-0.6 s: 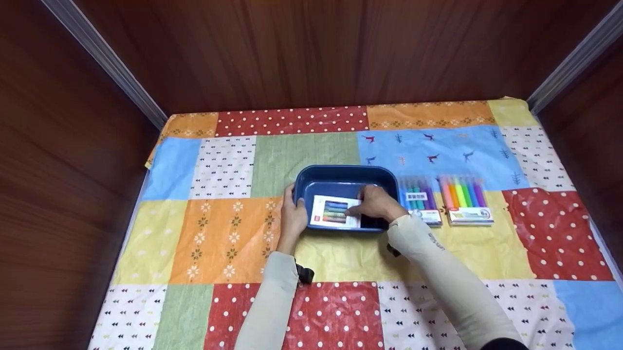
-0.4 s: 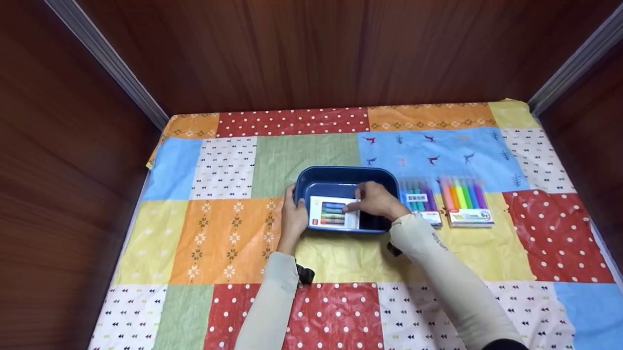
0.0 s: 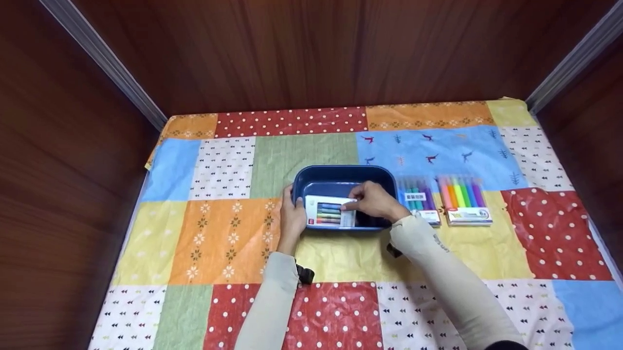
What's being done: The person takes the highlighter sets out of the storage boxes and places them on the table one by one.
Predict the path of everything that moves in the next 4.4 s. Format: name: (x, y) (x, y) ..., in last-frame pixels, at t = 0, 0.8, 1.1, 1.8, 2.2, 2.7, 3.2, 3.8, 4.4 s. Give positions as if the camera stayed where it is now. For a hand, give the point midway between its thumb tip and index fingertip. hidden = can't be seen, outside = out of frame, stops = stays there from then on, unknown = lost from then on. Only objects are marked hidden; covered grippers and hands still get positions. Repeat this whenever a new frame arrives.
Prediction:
white highlighter set box: (330, 213) (340, 191) (354, 184) (398, 170) (433, 165) (479, 169) (500, 178) (509, 191) (510, 195)
right hand: (350, 206) (361, 190) (375, 184) (423, 177) (456, 174) (500, 179) (522, 185) (529, 196) (531, 208)

